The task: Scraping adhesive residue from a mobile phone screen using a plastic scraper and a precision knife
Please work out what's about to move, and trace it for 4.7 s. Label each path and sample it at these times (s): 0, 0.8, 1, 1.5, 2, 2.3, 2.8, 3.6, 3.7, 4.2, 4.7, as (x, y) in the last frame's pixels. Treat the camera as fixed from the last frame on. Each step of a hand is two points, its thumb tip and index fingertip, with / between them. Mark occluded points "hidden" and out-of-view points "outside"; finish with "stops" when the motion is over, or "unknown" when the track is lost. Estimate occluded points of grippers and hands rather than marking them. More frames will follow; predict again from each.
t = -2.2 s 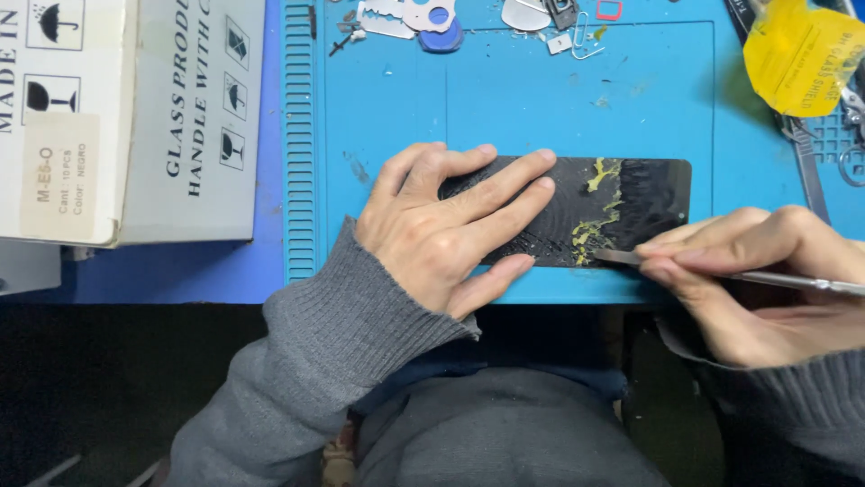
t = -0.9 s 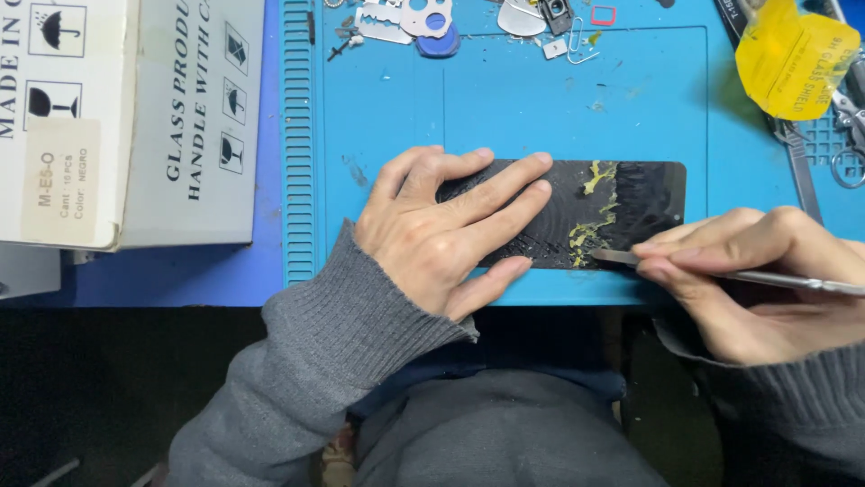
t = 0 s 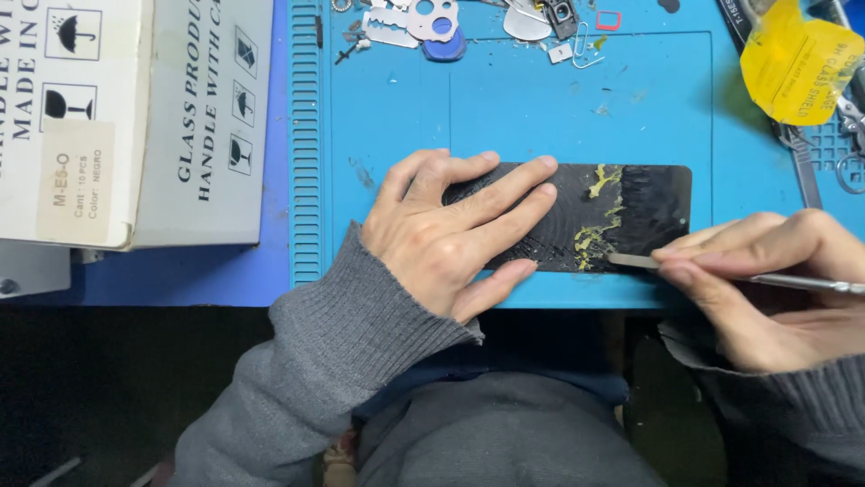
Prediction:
right hand: (666, 258)/(720, 274) (667, 262)/(722, 275) (666, 264)/(712, 273) (655, 265)/(698, 280) (653, 268)/(700, 279) (665, 262)/(722, 275) (666, 258)/(724, 268) (679, 255)/(735, 264) (671, 253)/(723, 262) stops

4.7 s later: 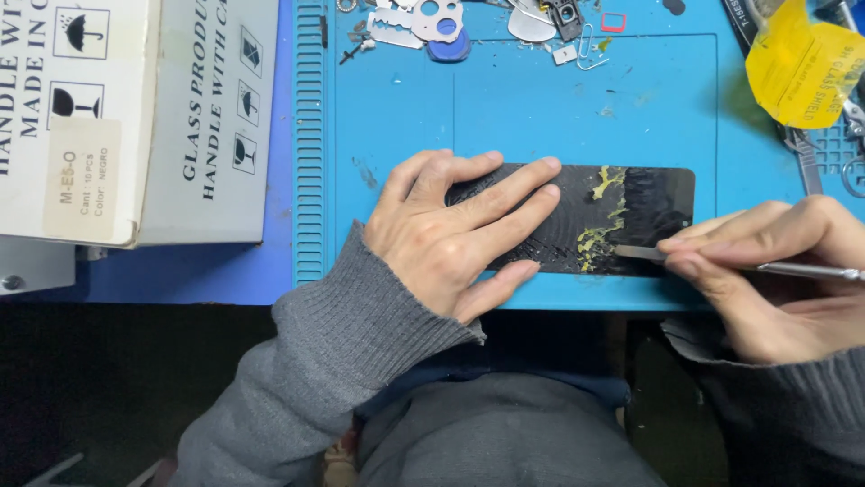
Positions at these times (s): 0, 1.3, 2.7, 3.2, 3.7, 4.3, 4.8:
metal precision knife: (778, 268) (764, 278) (767, 277) (764, 284) (778, 284) (795, 287) (794, 283)
right hand: (671, 252)/(731, 263) (661, 254)/(672, 264) (661, 249)/(696, 271) (654, 259)/(685, 279) (659, 264)/(688, 274) (635, 256)/(663, 278) (645, 262)/(672, 267)

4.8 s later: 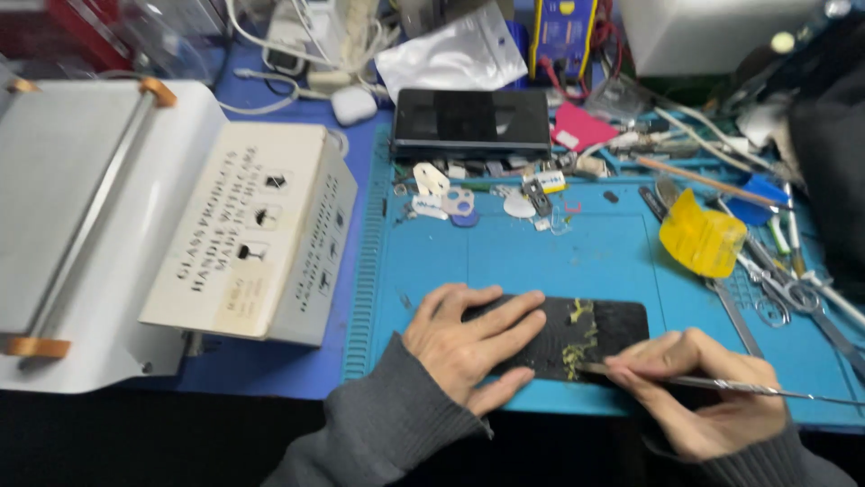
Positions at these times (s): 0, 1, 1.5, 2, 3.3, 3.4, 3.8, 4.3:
metal precision knife: (716, 384) (690, 383) (688, 386) (688, 385) (702, 386) (718, 385) (712, 392) (711, 393)
right hand: (612, 368)/(632, 372) (615, 369)/(654, 383) (607, 365)/(642, 383) (605, 365)/(639, 383) (604, 372)/(635, 388) (616, 358)/(649, 388) (600, 370)/(618, 380) (597, 377)/(614, 376)

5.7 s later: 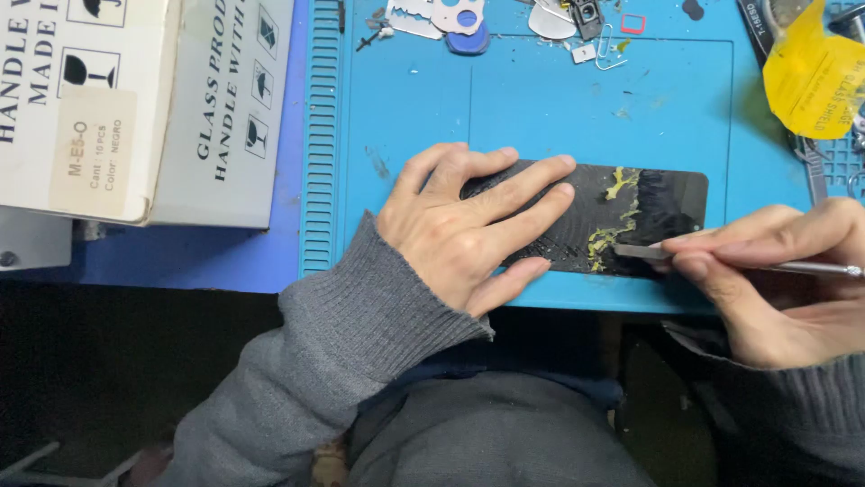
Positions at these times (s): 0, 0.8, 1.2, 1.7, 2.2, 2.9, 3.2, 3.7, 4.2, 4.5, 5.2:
metal precision knife: (781, 265) (768, 276) (758, 281) (760, 280) (757, 278) (759, 278) stops
right hand: (676, 245)/(742, 261) (662, 257)/(726, 277) (651, 267)/(703, 279) (655, 269)/(706, 277) (653, 265)/(705, 281) (645, 260)/(697, 284) (660, 260)/(710, 275) (665, 262)/(717, 276) (660, 260)/(711, 280) (667, 260)/(719, 274) (661, 262)/(703, 268)

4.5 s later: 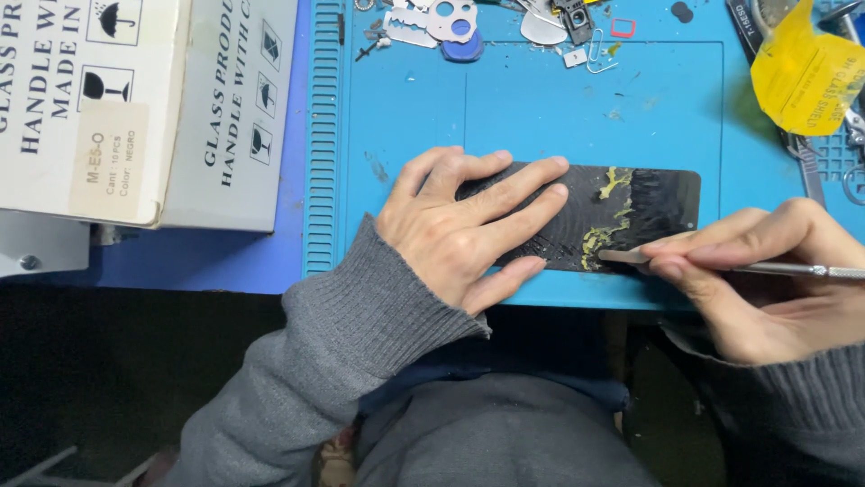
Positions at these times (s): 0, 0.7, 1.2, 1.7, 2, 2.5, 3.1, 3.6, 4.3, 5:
metal precision knife: (762, 268) (757, 272) (747, 275) (753, 279) (755, 281) (753, 287) (768, 284) (768, 290) (743, 296) (763, 289)
right hand: (661, 256)/(712, 268) (655, 258)/(696, 262) (642, 263)/(680, 268) (645, 266)/(692, 276) (648, 268)/(692, 279) (647, 277)/(688, 279) (663, 271)/(716, 284) (654, 275)/(706, 289) (632, 279)/(675, 294) (660, 275)/(714, 284)

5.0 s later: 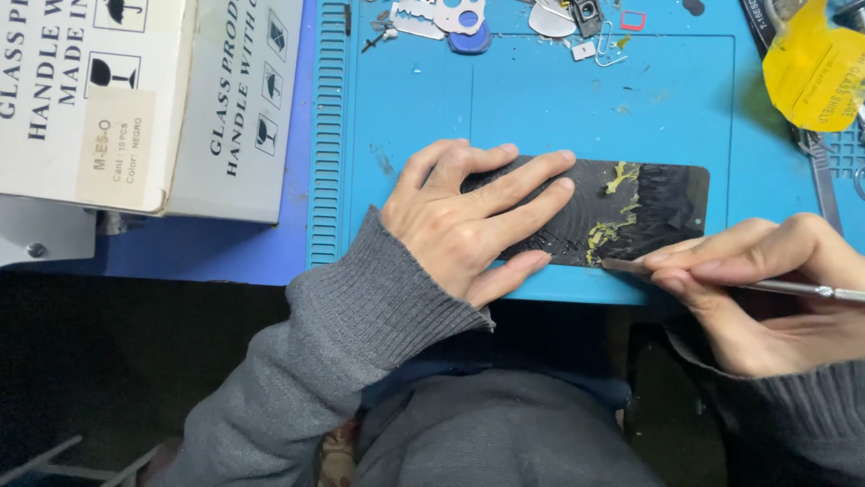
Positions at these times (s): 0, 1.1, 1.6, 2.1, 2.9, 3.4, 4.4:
metal precision knife: (768, 285) (759, 281) (771, 282) (770, 278) (769, 281) (776, 278) (789, 280)
right hand: (664, 271)/(718, 280) (653, 267)/(712, 281) (668, 267)/(722, 273) (668, 262)/(719, 275) (663, 266)/(713, 279) (671, 262)/(721, 277) (680, 267)/(708, 264)

